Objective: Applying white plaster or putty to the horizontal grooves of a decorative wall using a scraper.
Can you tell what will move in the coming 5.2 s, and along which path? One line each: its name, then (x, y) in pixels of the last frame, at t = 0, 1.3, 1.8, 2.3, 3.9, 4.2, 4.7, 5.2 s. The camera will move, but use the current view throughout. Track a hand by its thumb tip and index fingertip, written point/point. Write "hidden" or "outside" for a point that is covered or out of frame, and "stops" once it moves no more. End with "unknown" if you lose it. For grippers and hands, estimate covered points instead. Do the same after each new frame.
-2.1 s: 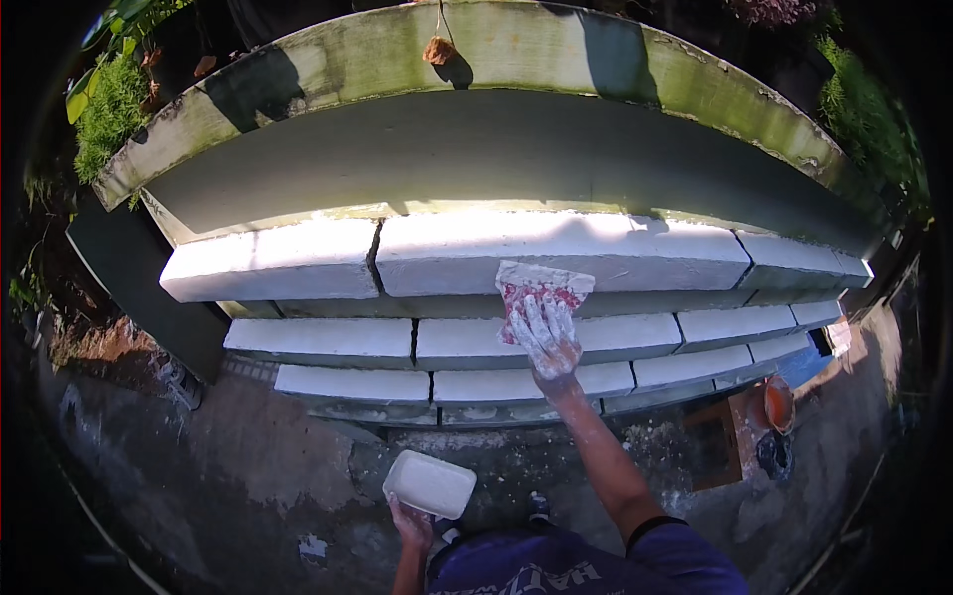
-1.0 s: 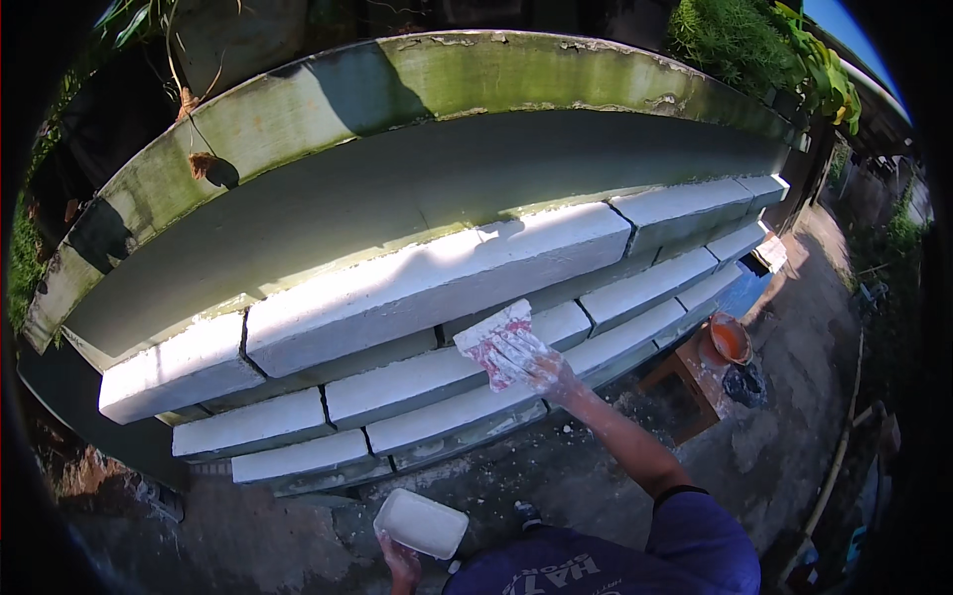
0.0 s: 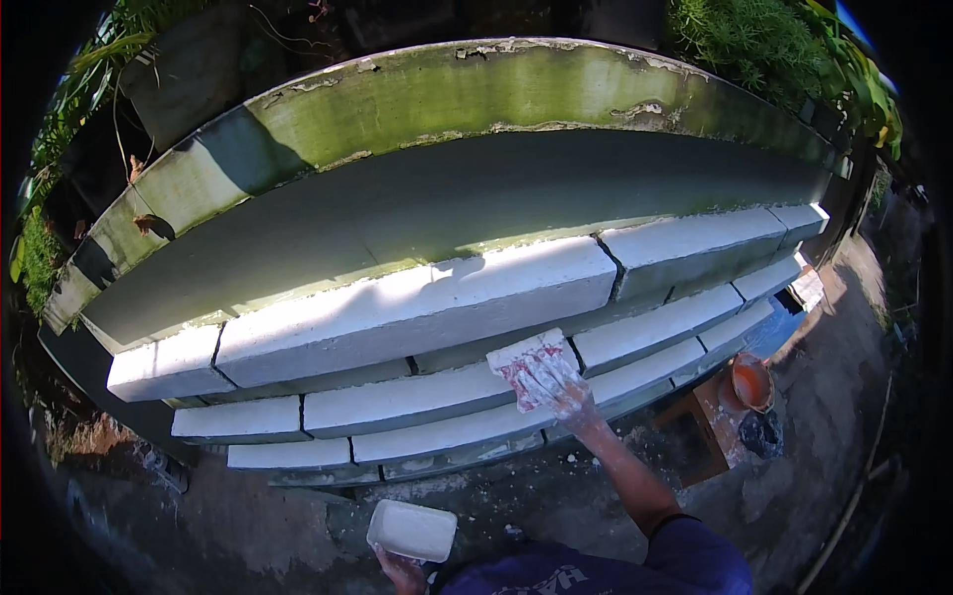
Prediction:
red plaster-covered scraper: (532, 361) (547, 339) (498, 371) (481, 378) (350, 438) (349, 490) (395, 508) (467, 485)
white rectangular plaster tub: (412, 531) (411, 538) (411, 544) (411, 546) (343, 537) (353, 518) (395, 520) (454, 502)
left hand: (374, 545)/(388, 528) (378, 558)/(385, 539) (380, 563)/(387, 543) (378, 571)/(386, 551) (306, 545)/(321, 534) (315, 520)/(326, 509) (356, 516)/(371, 503) (417, 499)/(425, 484)
right hand: (540, 391)/(524, 379) (547, 371)/(534, 361) (520, 401)/(505, 386) (508, 412)/(485, 399) (377, 456)/(352, 435) (362, 503)/(362, 470) (403, 513)/(402, 487) (477, 496)/(475, 468)

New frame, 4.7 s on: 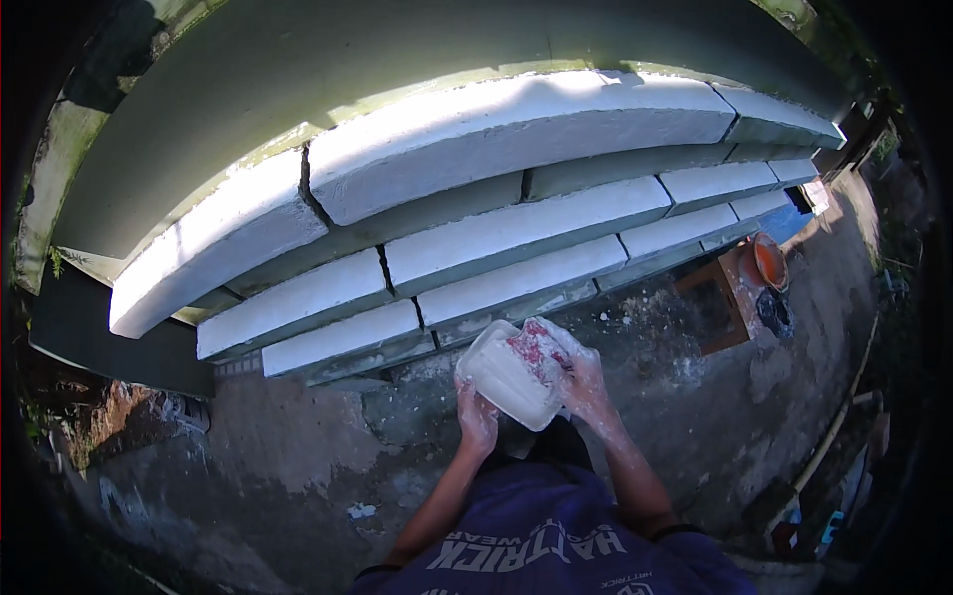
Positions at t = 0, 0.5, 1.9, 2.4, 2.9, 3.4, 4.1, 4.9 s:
red plaster-covered scraper: (536, 351) (606, 311) (662, 288) (668, 304) (691, 305) (706, 309) (747, 253) (791, 125)
white rectangular plaster tub: (509, 375) (570, 341) (618, 326) (621, 334) (626, 341) (645, 337) (707, 276) (675, 281)
left hand: (466, 379)/(473, 361) (536, 343)/(532, 327) (596, 329)/(581, 314) (595, 334)/(584, 318) (589, 342)/(582, 327) (613, 337)/(609, 322) (691, 276)/(680, 269) (653, 284)/(643, 276)
right hand: (547, 355)/(541, 324) (616, 323)/(612, 292) (666, 306)/(682, 282) (672, 320)/(688, 295) (703, 317)/(710, 298) (707, 325)/(722, 307) (751, 269)/(760, 254) (800, 155)/(803, 144)

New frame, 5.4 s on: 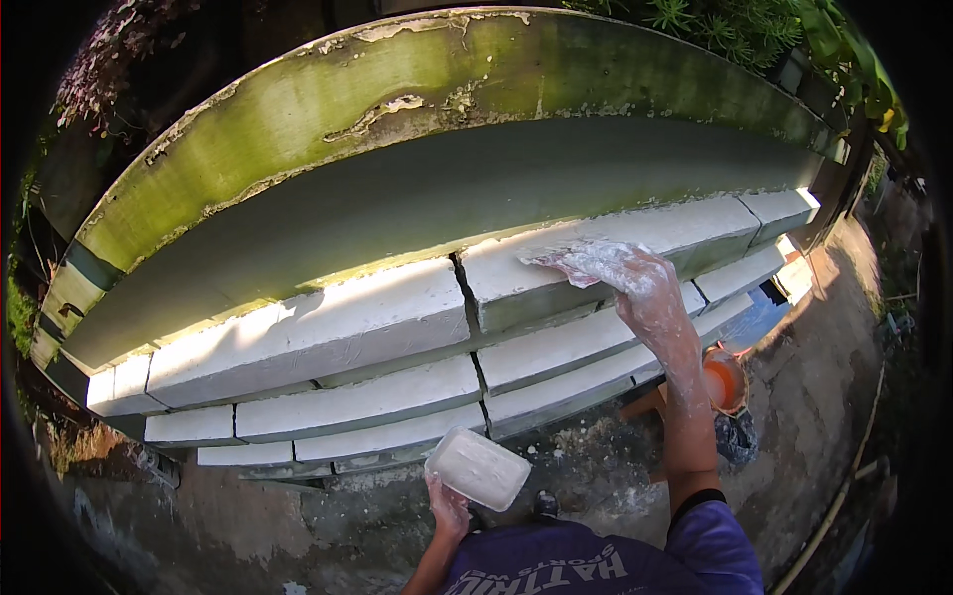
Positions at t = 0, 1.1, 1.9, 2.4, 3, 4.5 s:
red plaster-covered scraper: (567, 262) (527, 275) (570, 245) (583, 261) (625, 219) (684, 230)
white rectangular plaster tub: (478, 469) (462, 476) (467, 486) (465, 488) stops
left hand: (433, 475)/(442, 461) (420, 485)/(426, 470) (422, 497)/(428, 481) stops
right hand: (605, 280)/(571, 261) (574, 275)/(539, 263) (607, 254)/(579, 237) (608, 238)/(611, 224) (668, 236)/(645, 201) (711, 250)/(696, 227)

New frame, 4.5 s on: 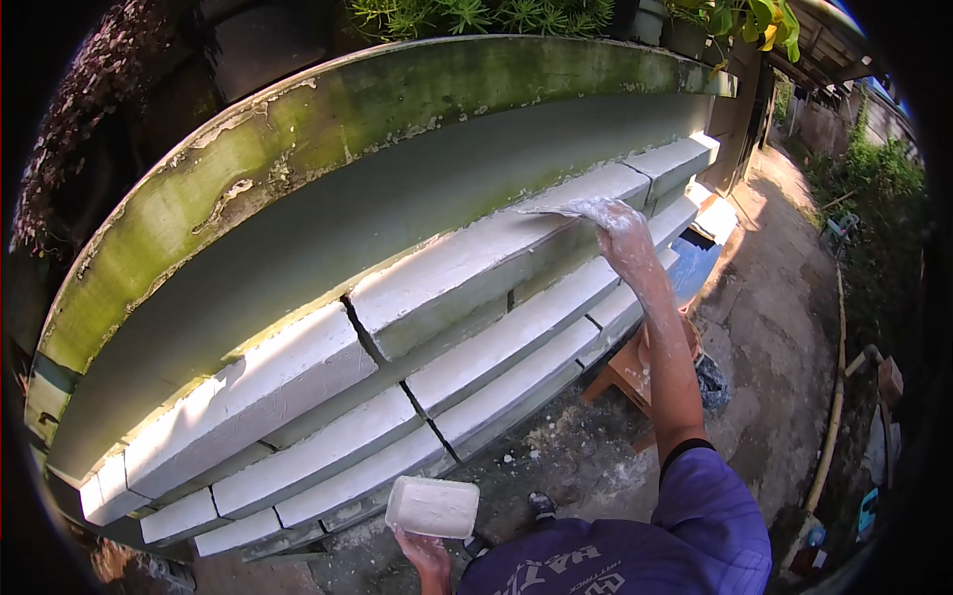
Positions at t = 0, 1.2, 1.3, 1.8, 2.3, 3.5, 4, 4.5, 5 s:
red plaster-covered scraper: (563, 210) (466, 257) (451, 248) (402, 311) (416, 326) (562, 208) (628, 177) (611, 203) (604, 217)
white rectangular plaster tub: (432, 507) (422, 516) (418, 516) (416, 523) (410, 524) (425, 507) (443, 504) (453, 497) (456, 506)
left hand: (395, 526)/(404, 507) (388, 541)/(392, 523) (385, 542)/(390, 523) (383, 547)/(386, 530) (379, 550)/(384, 532) (389, 531)/(395, 511) (408, 524)/(413, 502) (423, 523)/(426, 502) (426, 533)/(426, 514)
right hand: (597, 220)/(574, 203) (509, 258)/(478, 250) (495, 262)/(463, 256) (452, 319)/(410, 312) (467, 338)/(425, 329) (583, 234)/(566, 222) (647, 190)/(636, 179) (643, 209)/(630, 200) (637, 229)/(621, 218)

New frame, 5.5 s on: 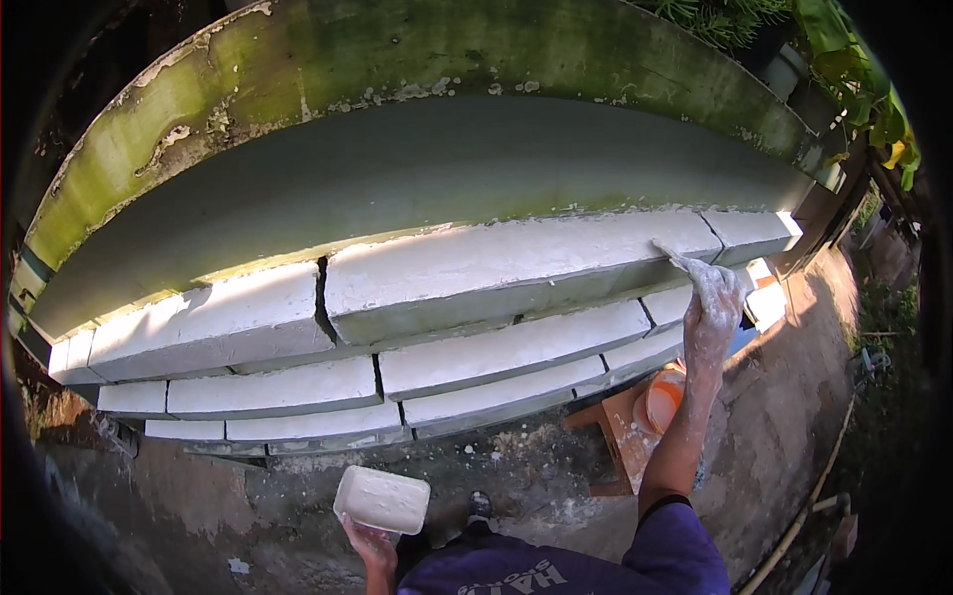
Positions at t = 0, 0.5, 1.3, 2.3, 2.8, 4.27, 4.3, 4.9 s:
red plaster-covered scraper: (677, 260) (610, 259) (422, 287) (386, 516) (431, 511) (463, 464) (461, 467) (429, 473)
white rectangular plaster tub: (381, 500) (386, 499) (329, 506) (363, 508) (401, 496) (441, 474) (440, 475) (404, 491)
left hand: (342, 517)/(350, 499) (344, 516)/(352, 498) (293, 522)/(300, 505) (322, 495)/(341, 485) (358, 486)/(380, 475) (404, 473)/(416, 460) (403, 473)/(415, 460) (361, 487)/(378, 473)
right hand: (688, 291)/(677, 269) (628, 293)/(606, 270) (457, 317)/(422, 297) (383, 525)/(393, 512) (430, 521)/(445, 499) (471, 474)/(470, 460) (469, 475)/(468, 462) (453, 480)/(454, 463)

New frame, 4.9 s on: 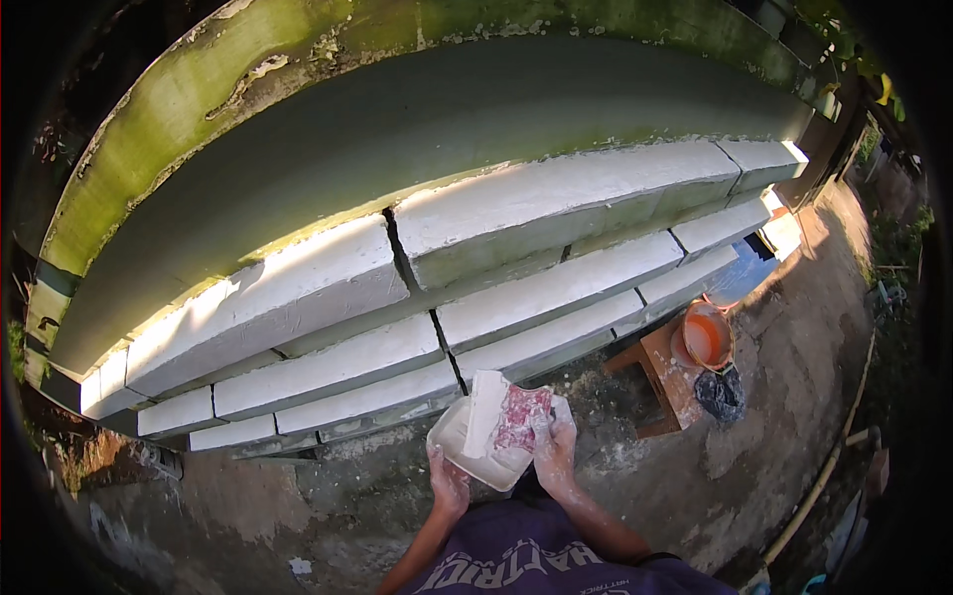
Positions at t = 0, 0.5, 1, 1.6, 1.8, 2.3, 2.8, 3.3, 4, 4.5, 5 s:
red plaster-covered scraper: (508, 416) (512, 384) (451, 438) (481, 284) (485, 279) (505, 261) (552, 249) (572, 252) (480, 267) (557, 240) (562, 236)
white rectangular plaster tub: (476, 445) (432, 458) (445, 450) (442, 451) (437, 455) (427, 464) (417, 469) (408, 471) (419, 468) (420, 466) (429, 469)
left hand: (434, 447)/(447, 432) (387, 466)/(398, 449) (407, 455)/(415, 437) (396, 462)/(403, 444) (391, 468)/(400, 451) (382, 478)/(395, 462) (376, 484)/(384, 467) (369, 486)/(382, 468) (378, 484)/(387, 465) (377, 481)/(386, 466) (385, 484)/(397, 468)
right hand: (532, 419)/(531, 402) (521, 416)/(527, 386) (468, 451)/(469, 437) (492, 330)/(473, 314) (488, 316)/(469, 301) (506, 300)/(482, 282) (528, 289)/(528, 265) (544, 306)/(543, 279) (485, 299)/(464, 287) (548, 279)/(529, 261) (547, 279)/(534, 260)

